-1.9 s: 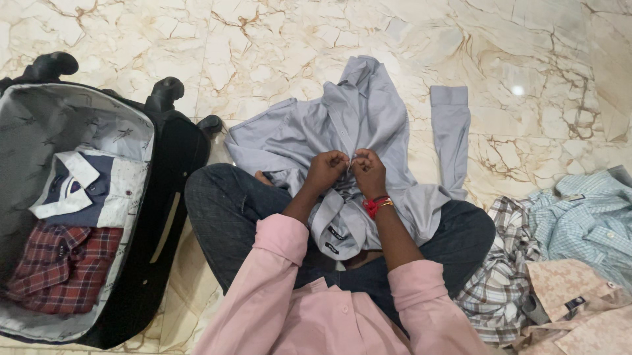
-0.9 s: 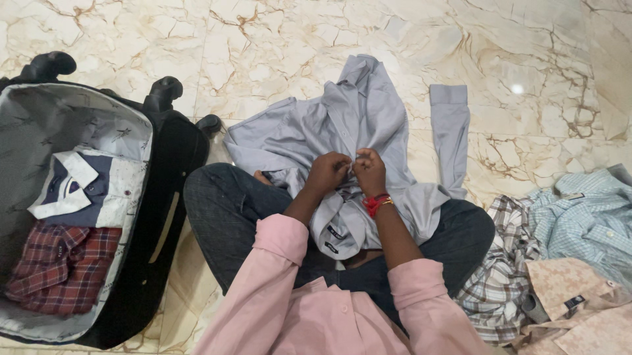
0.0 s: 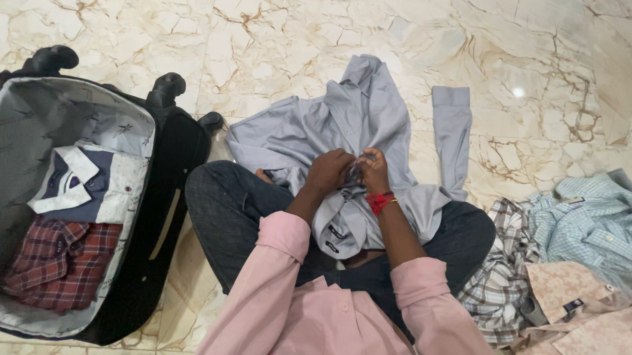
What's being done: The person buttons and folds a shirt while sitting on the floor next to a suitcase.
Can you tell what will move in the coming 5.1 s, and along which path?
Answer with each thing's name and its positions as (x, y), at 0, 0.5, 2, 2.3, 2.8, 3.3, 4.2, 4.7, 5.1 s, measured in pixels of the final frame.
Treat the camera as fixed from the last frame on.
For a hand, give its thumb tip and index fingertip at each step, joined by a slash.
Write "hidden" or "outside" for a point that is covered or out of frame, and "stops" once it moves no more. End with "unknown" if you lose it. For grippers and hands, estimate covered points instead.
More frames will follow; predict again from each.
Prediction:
light gray long-sleeved shirt: (354, 142) (352, 141) (352, 144) (348, 150) (348, 157) (344, 155) outside (351, 64) (353, 93)
left hand: (351, 166)/(352, 161) (351, 163)/(348, 161) (351, 163)/(348, 160) (339, 141)/(333, 125) (269, 191)/(278, 181) (271, 166)/(269, 162) unknown
right hand: (359, 161)/(366, 151) (358, 161)/(362, 152) (355, 166)/(354, 166) (364, 137)/(361, 141) (420, 220)/(398, 188) (446, 220)/(437, 209) (553, 35)/(557, 19) (478, 131)/(478, 113) (510, 184)/(495, 179)

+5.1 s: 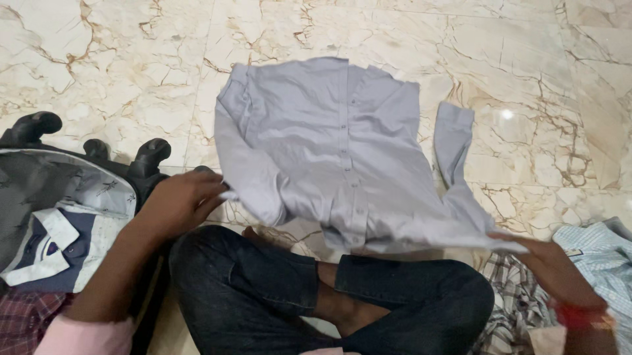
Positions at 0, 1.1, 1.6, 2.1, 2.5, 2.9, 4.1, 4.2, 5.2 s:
light gray long-sleeved shirt: (341, 158) (334, 231) (335, 248) (336, 249) (335, 248) (336, 251) stops
left hand: (222, 201)/(227, 191) (336, 191)/(327, 180) (333, 221)/(326, 222) (337, 206)/(326, 199) (328, 193)/(325, 191) (337, 193)/(336, 191) (341, 199)/(339, 195) stops
right hand: (511, 248)/(494, 239) (339, 174)/(342, 166) (337, 200)/(341, 191) (341, 201)/(339, 195) (341, 198)/(343, 196) (343, 198)/(342, 196) stops

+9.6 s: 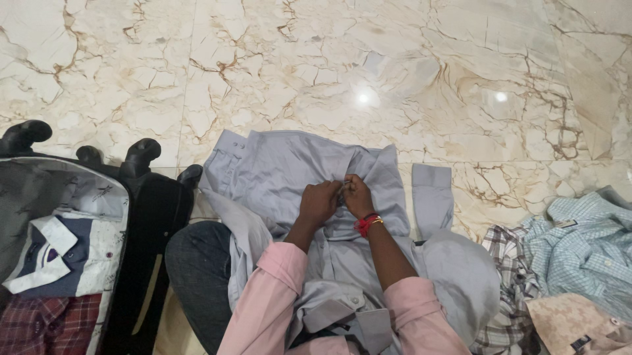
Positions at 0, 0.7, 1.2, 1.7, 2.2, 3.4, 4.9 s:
light gray long-sleeved shirt: (340, 244) (340, 243) (339, 243) (339, 243) (336, 245) (337, 225) (333, 220)
left hand: (337, 193)/(339, 188) (339, 190)/(336, 188) (338, 193)/(335, 188) (337, 190)/(334, 187) (330, 187)/(328, 182) (322, 138)/(320, 120) (246, 143)/(246, 133)
right hand: (344, 190)/(343, 181) (341, 190)/(341, 182) (342, 191)/(341, 180) (341, 189)/(341, 180) (341, 195)/(343, 183) (362, 143)/(370, 128) (406, 156)/(403, 146)

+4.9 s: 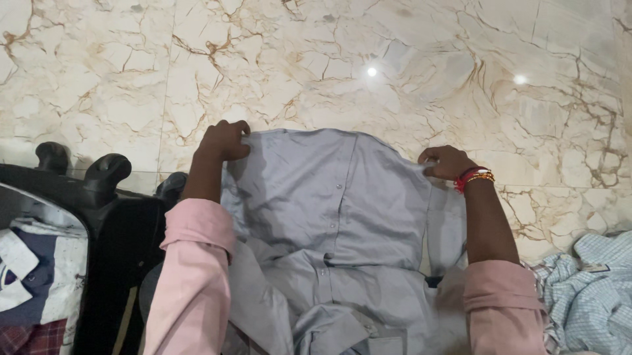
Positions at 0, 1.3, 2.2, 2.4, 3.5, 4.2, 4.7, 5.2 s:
light gray long-sleeved shirt: (338, 242) (340, 266) (360, 231) (400, 130) (321, 157) (357, 173) (399, 127) (399, 129)
left hand: (246, 150)/(245, 135) outside/(252, 340) (207, 145)/(206, 143) (197, 21)/(202, 37) (65, 97)/(67, 96) (396, 30)/outside (353, 228)/(354, 201) (333, 218)/(336, 212)
right hand: (425, 175)/(422, 161) outside (489, 220)/(496, 217) (602, 85)/(615, 83) (380, 293)/(385, 296) (542, 196)/(535, 207) (417, 223)/(432, 198) (407, 243)/(405, 234)

